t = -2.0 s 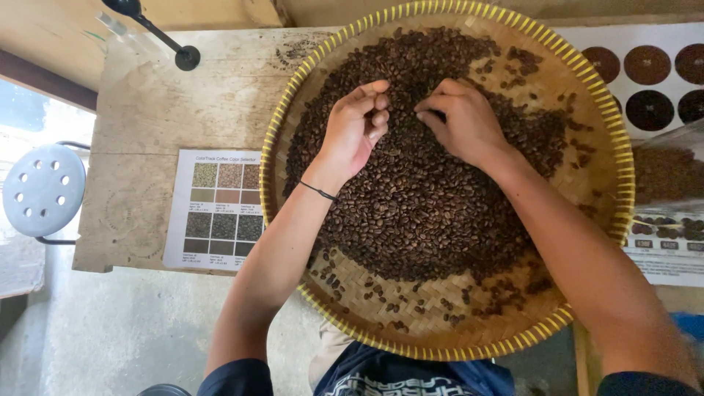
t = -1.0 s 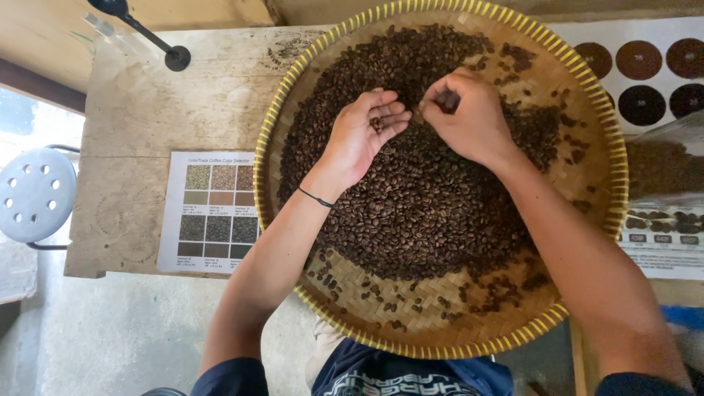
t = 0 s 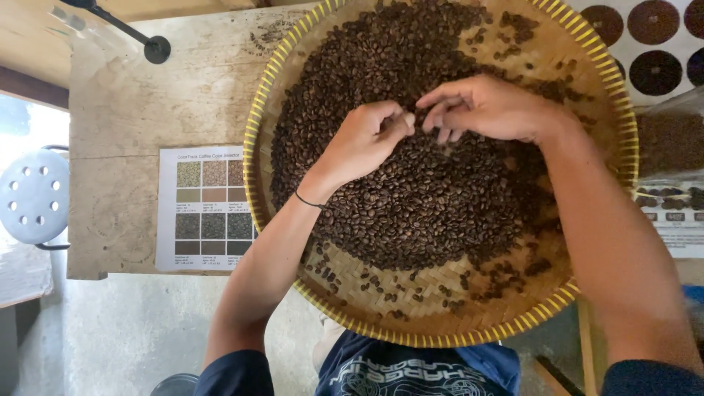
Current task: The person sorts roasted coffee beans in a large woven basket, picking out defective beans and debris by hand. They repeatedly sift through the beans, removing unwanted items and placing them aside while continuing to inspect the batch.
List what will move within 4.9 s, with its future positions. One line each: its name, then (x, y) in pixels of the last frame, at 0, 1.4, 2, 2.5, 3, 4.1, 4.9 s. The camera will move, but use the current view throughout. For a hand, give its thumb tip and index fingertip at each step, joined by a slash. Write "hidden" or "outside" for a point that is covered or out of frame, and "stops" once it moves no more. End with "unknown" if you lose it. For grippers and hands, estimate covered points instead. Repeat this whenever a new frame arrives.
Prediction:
small handful of defective coffee beans: hidden (392, 132) (394, 132) (395, 132) (385, 101) hidden hidden
left hand: (405, 122)/(411, 138) (405, 96)/(423, 116) (396, 92)/(407, 112) (390, 86)/(423, 105) (349, 71)/(401, 60) (390, 83)/(404, 70) (449, 173)/(453, 136)
right hand: (439, 122)/(420, 109) (425, 120)/(423, 119) (428, 164)/(429, 164) (427, 110)/(410, 108) (432, 69)/(392, 98) (392, 146)/(433, 168) (578, 125)/(558, 131)

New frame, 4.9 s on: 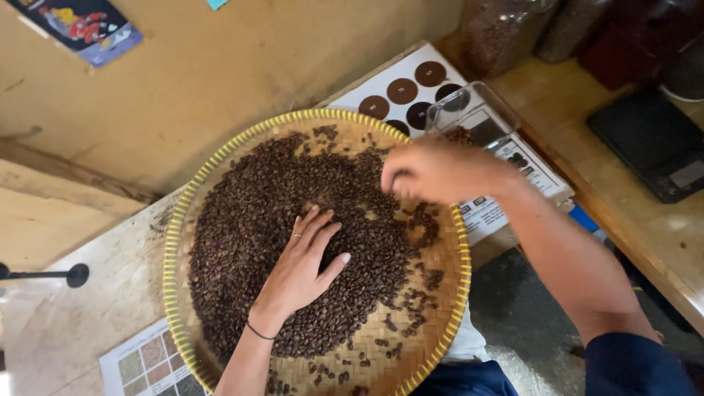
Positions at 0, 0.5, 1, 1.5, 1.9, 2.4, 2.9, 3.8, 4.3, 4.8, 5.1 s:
left hand: (349, 256)/(340, 227) (350, 258)/(342, 223) (351, 258)/(344, 224) (310, 233)/(302, 204) (292, 228)/(286, 209) (300, 236)/(289, 213) (301, 236)/(290, 211) (311, 190)/(310, 182) (312, 182)/(318, 173) stops
right hand: (400, 185)/(393, 193) (448, 109)/(447, 114) (366, 149)/(354, 151) (307, 251)/(302, 205) (310, 260)/(299, 255) (322, 200)/(332, 209) (338, 140)/(334, 137) (341, 174)/(341, 170) (337, 175)/(325, 169) (338, 174)/(337, 171) (342, 174)/(336, 172)

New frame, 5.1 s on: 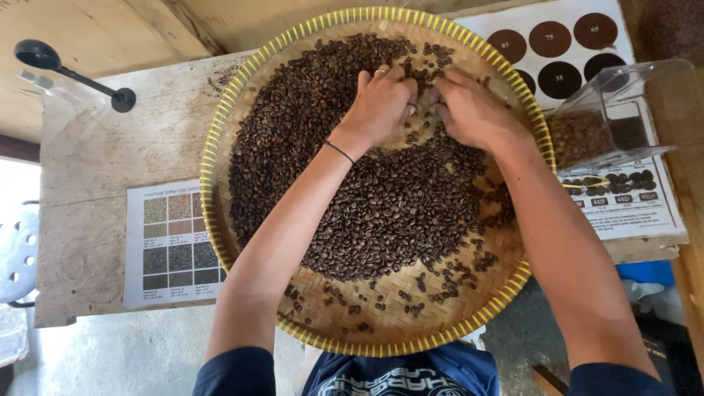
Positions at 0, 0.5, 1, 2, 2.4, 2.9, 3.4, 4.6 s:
small handful of defective coffee beans: hidden hidden (364, 113) (363, 128) (365, 129) (367, 129) hidden hidden
left hand: (403, 109)/(409, 105) (384, 82)/(396, 82) (362, 89)/(364, 99) (352, 91)/(381, 96) (353, 93)/(384, 99) (355, 90)/(387, 103) (366, 101)/(363, 120) (331, 90)/(344, 100)
right hand: (443, 114)/(437, 109) (420, 96)/(420, 91) (402, 86)/(398, 86) (427, 111)/(430, 110) (425, 114)/(430, 114) (420, 108)/(424, 107) (429, 89)/(432, 89) (443, 104)/(443, 100)

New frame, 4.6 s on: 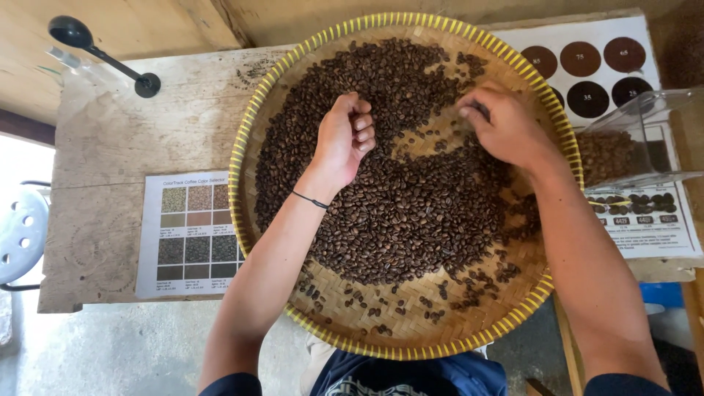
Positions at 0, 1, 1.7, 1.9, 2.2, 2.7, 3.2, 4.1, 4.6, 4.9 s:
left hand: (353, 97)/(366, 108) (378, 112)/(397, 121) (396, 125)/(414, 128) (373, 124)/(392, 118) (357, 112)/(380, 106) (359, 108)/(367, 109) (354, 113)/(360, 111) (379, 124)/(382, 119) (376, 118)/(374, 116) (352, 95)/(356, 101)
right hand: (462, 119)/(462, 114) (454, 111)/(456, 109) (453, 101)/(441, 99) (473, 99)/(474, 74) (417, 126)/(427, 81) (401, 162)/(391, 156) (425, 152)/(418, 152) (438, 132)/(430, 133) (444, 126)/(434, 123) (425, 140)/(414, 129)

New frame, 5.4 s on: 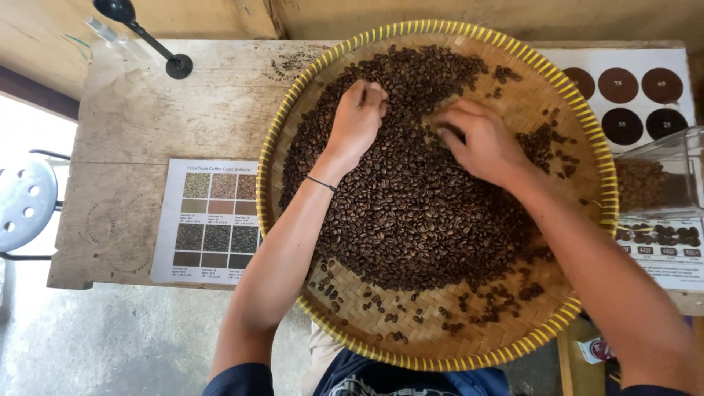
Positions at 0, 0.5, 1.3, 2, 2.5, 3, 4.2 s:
left hand: (369, 87)/(387, 100) (375, 101)/(394, 103) (389, 98)/(402, 113) (416, 149)/(417, 143) (414, 148)/(416, 143) (406, 130)/(411, 127) (414, 134)/(416, 136)
right hand: (439, 128)/(433, 124) (417, 126)/(414, 119) (439, 109)/(427, 101) (464, 143)/(461, 143) (461, 135)/(457, 133) (446, 143)/(445, 139) (450, 141)/(444, 137)

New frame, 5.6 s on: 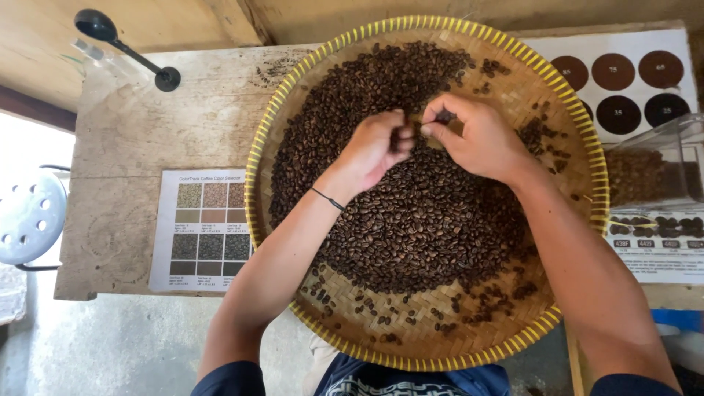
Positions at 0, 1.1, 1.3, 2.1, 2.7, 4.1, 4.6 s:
small handful of defective coffee beans: (395, 140) hidden hidden hidden hidden (384, 124) hidden
left hand: (402, 116)/(403, 124) (342, 89)/(357, 83) (343, 87)/(358, 87) (366, 147)/(376, 143) (366, 150)/(374, 148) (391, 105)/(397, 106) (409, 119)/(433, 123)
right hand: (426, 127)/(427, 126) (398, 143)/(391, 99) (386, 173)/(373, 147) (435, 138)/(432, 135) (436, 143)/(433, 140) (423, 125)/(411, 117) (432, 116)/(407, 134)

